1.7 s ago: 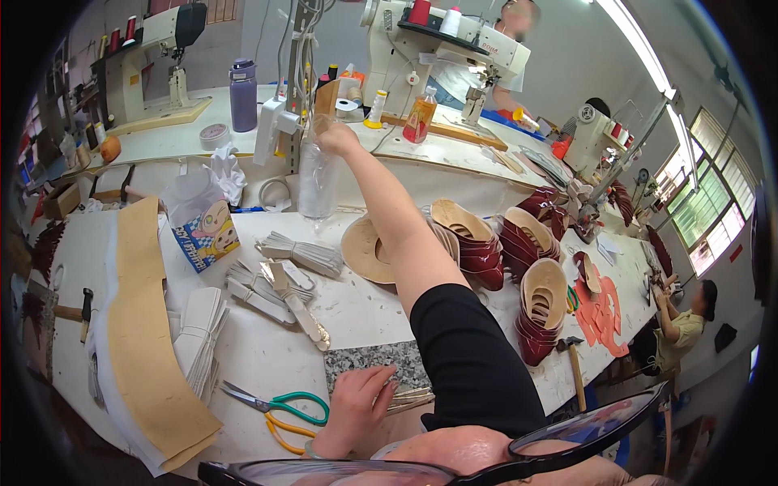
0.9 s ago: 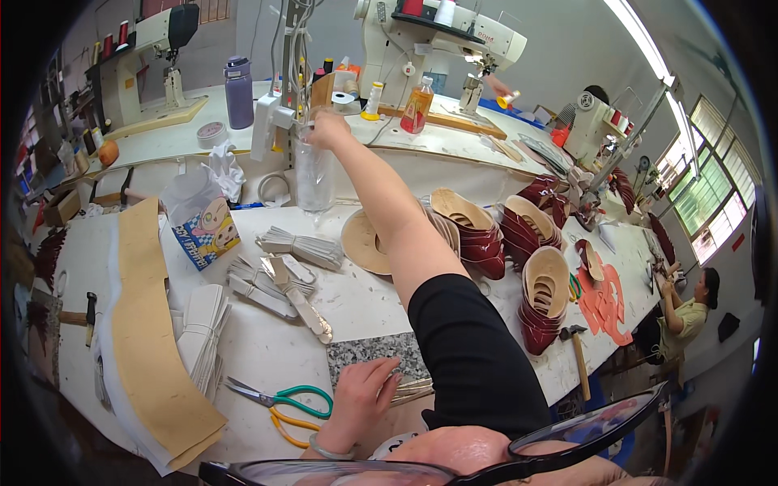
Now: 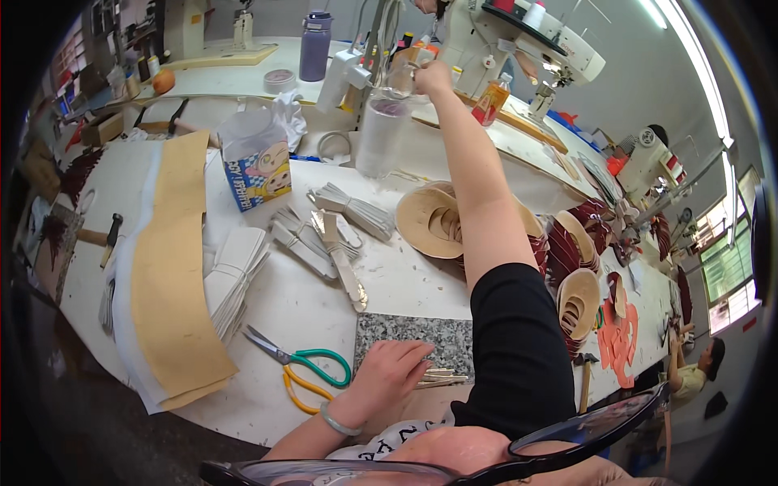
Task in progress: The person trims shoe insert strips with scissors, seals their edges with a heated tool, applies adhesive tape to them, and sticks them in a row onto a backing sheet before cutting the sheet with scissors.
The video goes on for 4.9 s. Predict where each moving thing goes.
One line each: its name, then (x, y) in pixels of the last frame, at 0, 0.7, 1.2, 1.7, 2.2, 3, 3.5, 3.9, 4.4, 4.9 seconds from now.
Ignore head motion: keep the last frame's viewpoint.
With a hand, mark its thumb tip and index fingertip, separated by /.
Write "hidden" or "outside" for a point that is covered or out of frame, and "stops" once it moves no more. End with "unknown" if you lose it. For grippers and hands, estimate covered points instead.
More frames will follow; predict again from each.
white tape roll: (411, 78) (429, 156) (437, 339) (541, 319) (486, 373) (494, 414) (485, 419) (486, 423) (482, 424) (481, 418)
thin grey-white tape roll: hidden hidden (427, 335) (382, 307) (325, 303) stops
left hand: (425, 367)/(430, 348) (399, 333)/(399, 311) (430, 359)/(439, 352) (345, 323)/(355, 323) (323, 334)/(313, 309) (471, 427)/(477, 413) (464, 426)/(471, 414) (466, 430)/(468, 421) (468, 430)/(474, 420) (456, 425)/(456, 426)
right hand: (413, 75)/(416, 78) (430, 161)/(430, 156) (446, 372)/(445, 362) (554, 328)/(539, 327) (509, 377)/(495, 365) (497, 415)/(507, 406) (488, 420)/(496, 414) (490, 426)/(498, 416) (485, 428)/(490, 420) (487, 450)/(481, 425)

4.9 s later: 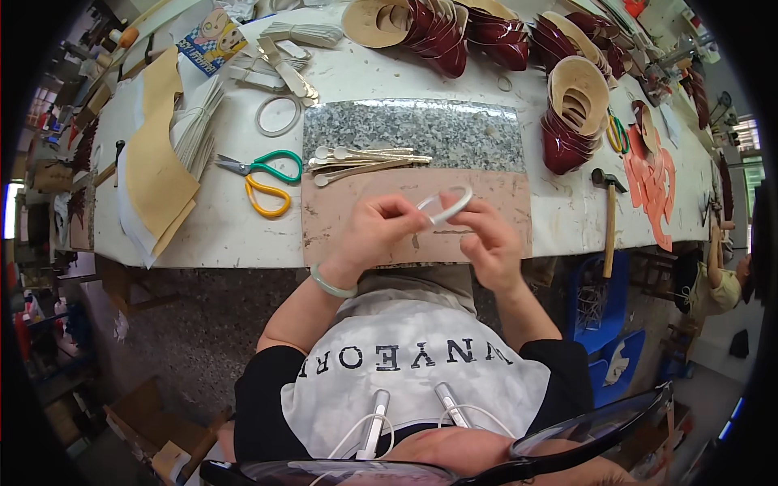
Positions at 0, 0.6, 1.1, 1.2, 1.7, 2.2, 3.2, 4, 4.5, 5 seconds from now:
white tape roll: (447, 207) (484, 236) (438, 212) (435, 215) (456, 240) (473, 243) (422, 260) (470, 237) (441, 228) (485, 207)
gold insert strip: (365, 169) (353, 171) (369, 224) (366, 226) (379, 225) (406, 221) hidden (240, 208) stops
gold insert strip: hidden hidden hidden hidden hidden hidden hidden (392, 214) (382, 225) (420, 208)
left hand: (419, 217)/(421, 219) (323, 182)/(308, 166) (356, 226)/(358, 219) (353, 229)/(356, 219) (359, 226)/(362, 215) (379, 243)/(413, 226) (265, 182)/(264, 169) (376, 233)/(377, 227) (367, 228)/(374, 220) (394, 233)/(423, 210)
right hand: (454, 248)/(448, 215) (424, 225)/(422, 205) (386, 219)/(377, 203) (382, 221)/(378, 208) (412, 230)/(415, 227) (432, 222)/(434, 216) (373, 252)/(363, 248) (420, 223)/(396, 199) (393, 225)/(390, 202) (440, 204)/(442, 196)

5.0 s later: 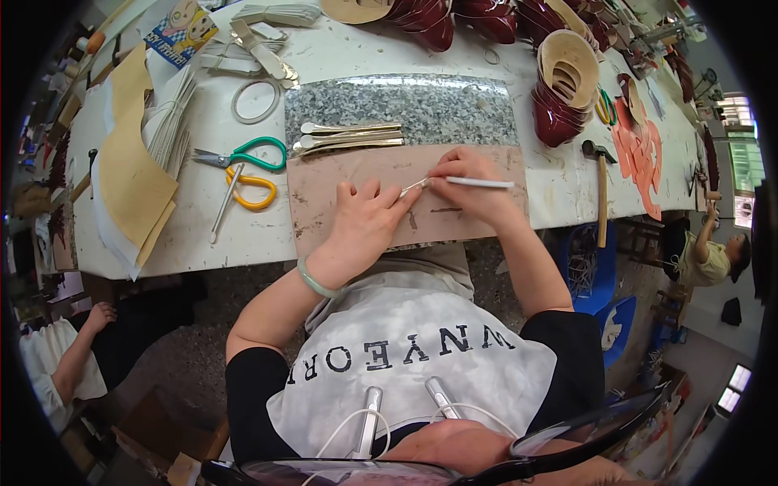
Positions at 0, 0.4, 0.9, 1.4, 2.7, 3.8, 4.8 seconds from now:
white tape roll: (479, 183) (489, 170) (422, 240) (471, 222) (488, 179) (438, 225) (424, 203)
gold insert strip: (413, 187) (430, 178) (322, 183) (220, 196) stops
gold insert strip: hidden hidden hidden (350, 127) (418, 186) (211, 207) (229, 193)
left hand: (387, 215)/(417, 190) (415, 192)/(428, 172) (280, 169)/(278, 158) (314, 152)/(315, 132) (381, 215)/(408, 192) (273, 161)/(267, 149) (351, 211)/(356, 203)
right hand: (433, 182)/(434, 174) (446, 177)/(447, 168) (370, 226)/(356, 220) (416, 209)/(408, 198) (442, 183)/(441, 176) (383, 211)/(378, 203) (371, 207)/(358, 175)

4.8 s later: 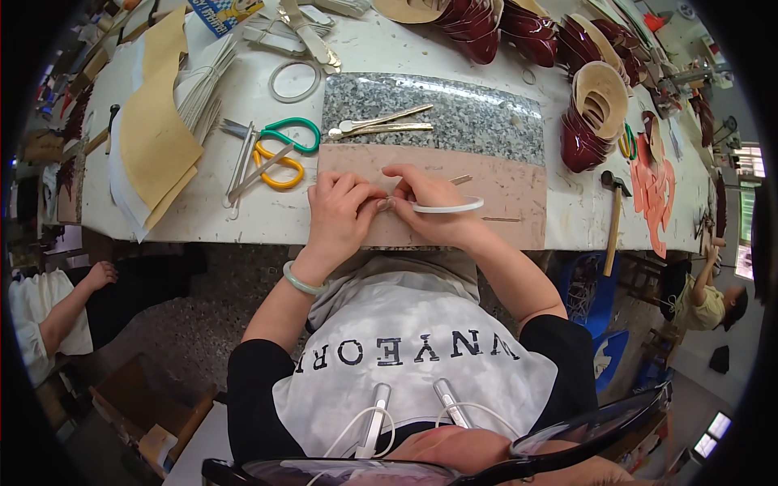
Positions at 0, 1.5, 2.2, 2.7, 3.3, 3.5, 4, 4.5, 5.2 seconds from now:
white tape roll: (449, 207) (464, 235) (483, 208) (463, 208) (514, 193) (522, 186) (476, 210) (487, 226) (459, 197)
gold insert strip: (388, 202) hidden (260, 191) stops
gold insert strip: hidden hidden (408, 196) (398, 205) (443, 190) (453, 185) (405, 177) (258, 181) (258, 181)
gold insert strip: hidden hidden (379, 125) (379, 125) (379, 125) (379, 125) (379, 125) (378, 126) (395, 203)
left hand: (376, 205)/(382, 198) (294, 154)/(292, 142) (393, 212)/(394, 199) (385, 207)/(393, 197) (410, 212)/(442, 193) (418, 208)/(450, 192) (398, 183)/(401, 174) (347, 136)/(347, 120) (374, 208)/(380, 201)
right hand: (396, 204)/(387, 170) (411, 206)/(407, 197) (427, 198)/(407, 186) (409, 205)/(408, 182) (469, 190)/(467, 181) (480, 180)/(480, 174) (418, 190)/(414, 179) (429, 208)/(430, 199) (403, 202)/(390, 171)

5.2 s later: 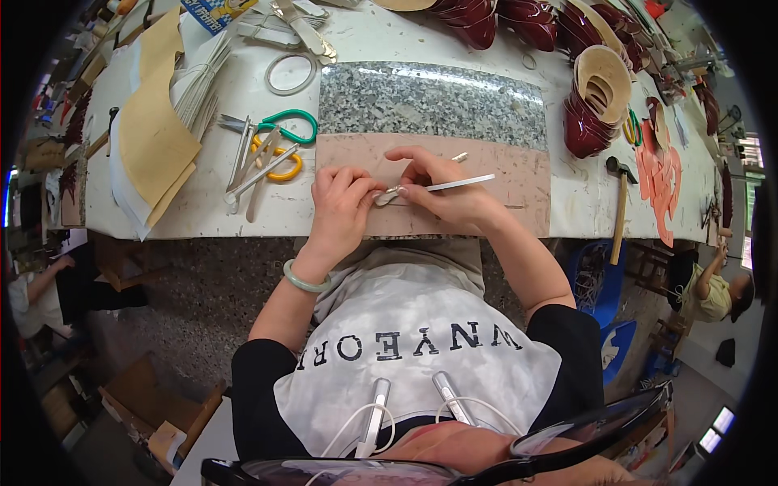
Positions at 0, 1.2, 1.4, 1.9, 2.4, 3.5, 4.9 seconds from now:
white tape roll: (459, 183) (512, 146) (508, 150) (501, 235) (574, 219) (593, 188) (593, 188)
gold insert strip: (396, 192) (448, 157) (446, 159) (332, 137) hidden hidden hidden
bunch of gold insert strips: hidden hidden hidden hidden (248, 160) (409, 130) (488, 117)
yellow backing sheet with white edge: (147, 124) (147, 124) (147, 124) (147, 124) (147, 124) (149, 130) (251, 156)
left hand: (375, 197)/(381, 190) (426, 196)/(435, 172) (434, 178)/(439, 159) (332, 141)/(331, 136) (254, 182)/(245, 165) (130, 160)/(118, 176) (169, 177)/(195, 150)
right hand: (405, 191)/(391, 160) (467, 151)/(466, 147) (461, 152)/(462, 149) (437, 214)/(434, 198) (536, 193)/(533, 175) (439, 152)/(429, 131) (381, 198)/(360, 167)

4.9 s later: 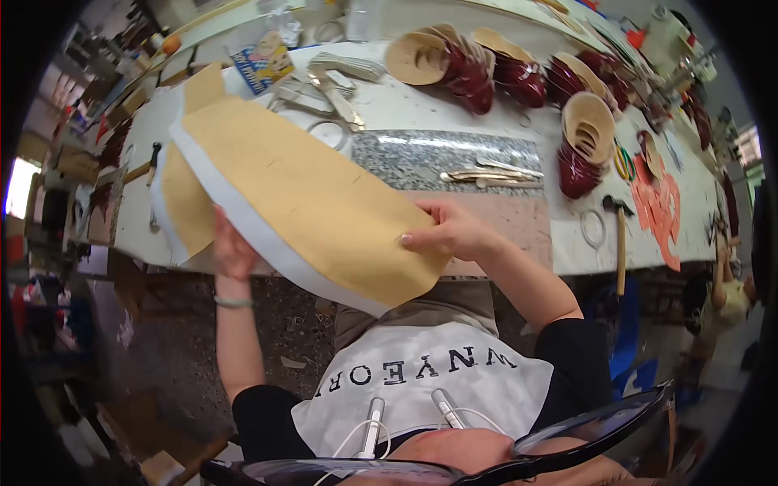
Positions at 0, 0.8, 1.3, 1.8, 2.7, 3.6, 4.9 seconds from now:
gold insert strip: hidden hidden hidden (470, 196) (461, 251) (413, 272) (407, 266)
yellow backing sheet with white edge: (298, 200) (288, 208) (349, 130) (397, 169) (397, 169) (388, 185) (383, 198)
left hand: (215, 213)/(239, 195) (177, 124)/(189, 118) (271, 19)/(267, 13) (438, 222)/(436, 202) (406, 250)/(411, 248) (375, 254)/(377, 238) (376, 273)/(375, 261)
right hand: (403, 241)/(385, 218) (402, 307)/(383, 292) (471, 207)/(474, 189) (483, 202)/(481, 196) (522, 257)/(518, 254) (429, 283)/(433, 267) (435, 253)/(446, 252)

